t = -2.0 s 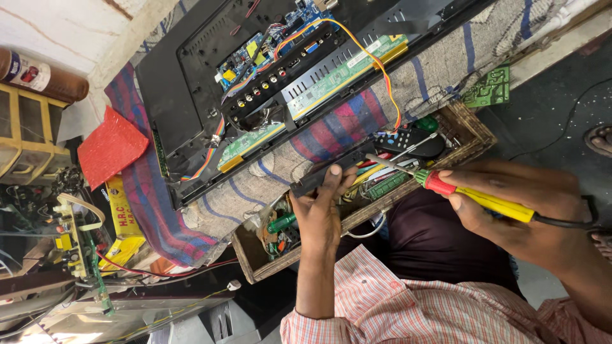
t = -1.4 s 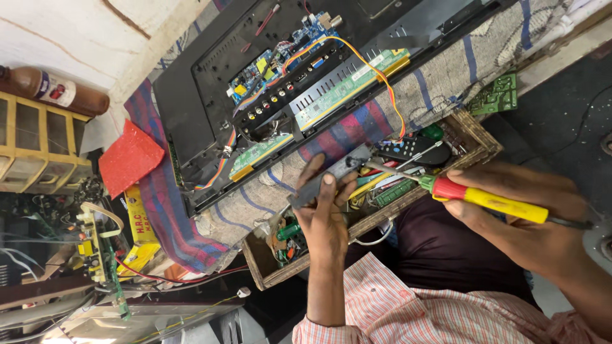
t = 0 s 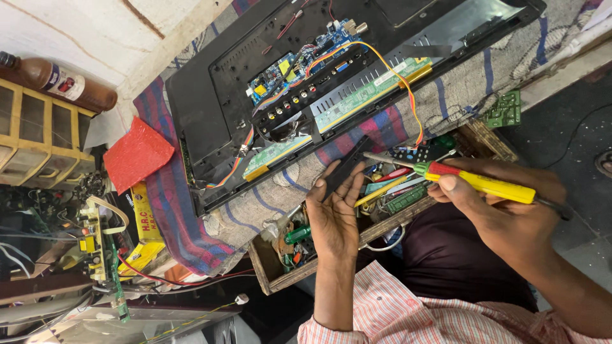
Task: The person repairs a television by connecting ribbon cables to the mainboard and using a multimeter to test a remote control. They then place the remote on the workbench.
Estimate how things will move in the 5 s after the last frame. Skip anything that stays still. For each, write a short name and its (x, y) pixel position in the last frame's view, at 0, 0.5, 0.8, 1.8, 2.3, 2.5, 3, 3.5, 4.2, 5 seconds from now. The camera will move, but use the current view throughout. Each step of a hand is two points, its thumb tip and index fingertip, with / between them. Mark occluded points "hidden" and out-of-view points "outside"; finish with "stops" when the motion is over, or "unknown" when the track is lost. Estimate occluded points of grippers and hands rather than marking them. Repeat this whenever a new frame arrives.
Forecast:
yellow and red soldering iron: (459, 177) (461, 171) (459, 166) (591, 136) outside outside outside hidden hidden hidden
black plastic strip: (346, 166) (346, 170) (346, 168) (341, 166) (341, 166) (352, 182) (315, 219) (257, 274) (261, 252) (264, 230)
left hand: (318, 181)/(339, 165) (319, 182)/(340, 165) (319, 180)/(339, 164) (311, 179)/(331, 163) (305, 167)/(330, 158) (313, 145)/(336, 145) (318, 190)/(327, 201) (275, 282)/(277, 293) unknown
right hand: (448, 179)/(447, 162) (444, 176)/(437, 162) (439, 165)/(435, 155) (496, 139)/(488, 138) outside outside (500, 141)/(471, 144) (380, 275)/(374, 267) outside (402, 316)/(397, 302)

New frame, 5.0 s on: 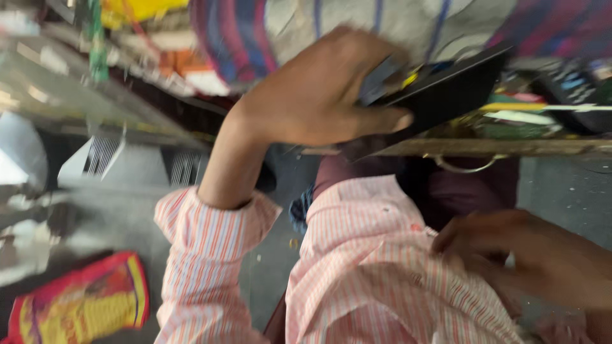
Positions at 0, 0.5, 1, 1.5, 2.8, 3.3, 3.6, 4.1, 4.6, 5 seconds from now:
black plastic strip: (377, 81) (402, 147) (421, 197) (437, 237) (581, 134) stops
black smartphone: (432, 101) (417, 109) (427, 119) (427, 110) stops
left hand: (401, 125)/(396, 81) (405, 113)/(410, 74) (425, 100)/(405, 91) (439, 249)/(444, 194) (354, 259)/(361, 235) (370, 251)/(371, 229) (381, 237)/(381, 219) (383, 232)/(381, 220) (373, 239)/(369, 233) (320, 254)/(314, 254)
right hand: (448, 264)/(437, 247) (499, 212)/(509, 187) (464, 204)/(470, 186) (460, 258)/(447, 237) (351, 297)/(378, 290) (368, 247)/(383, 233) (358, 258)/(378, 247) (372, 223)/(387, 218) (386, 174)/(376, 161) (400, 175)/(390, 160)

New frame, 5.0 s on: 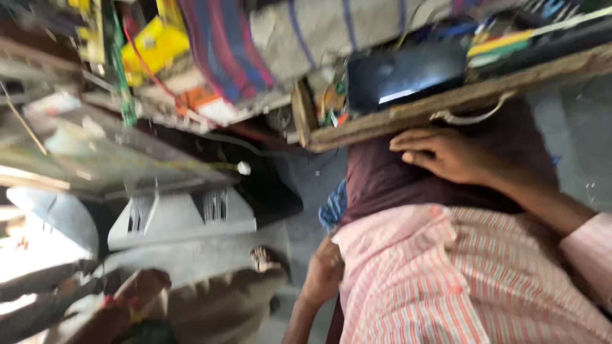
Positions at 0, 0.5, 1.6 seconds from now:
folded white paper: hidden (328, 210) (482, 177)
left hand: (346, 259)/(341, 259) (326, 219)/(309, 219) (460, 183)/(470, 168)
right hand: (404, 159)/(392, 148) (356, 191)/(345, 180) (542, 252)/(544, 231)

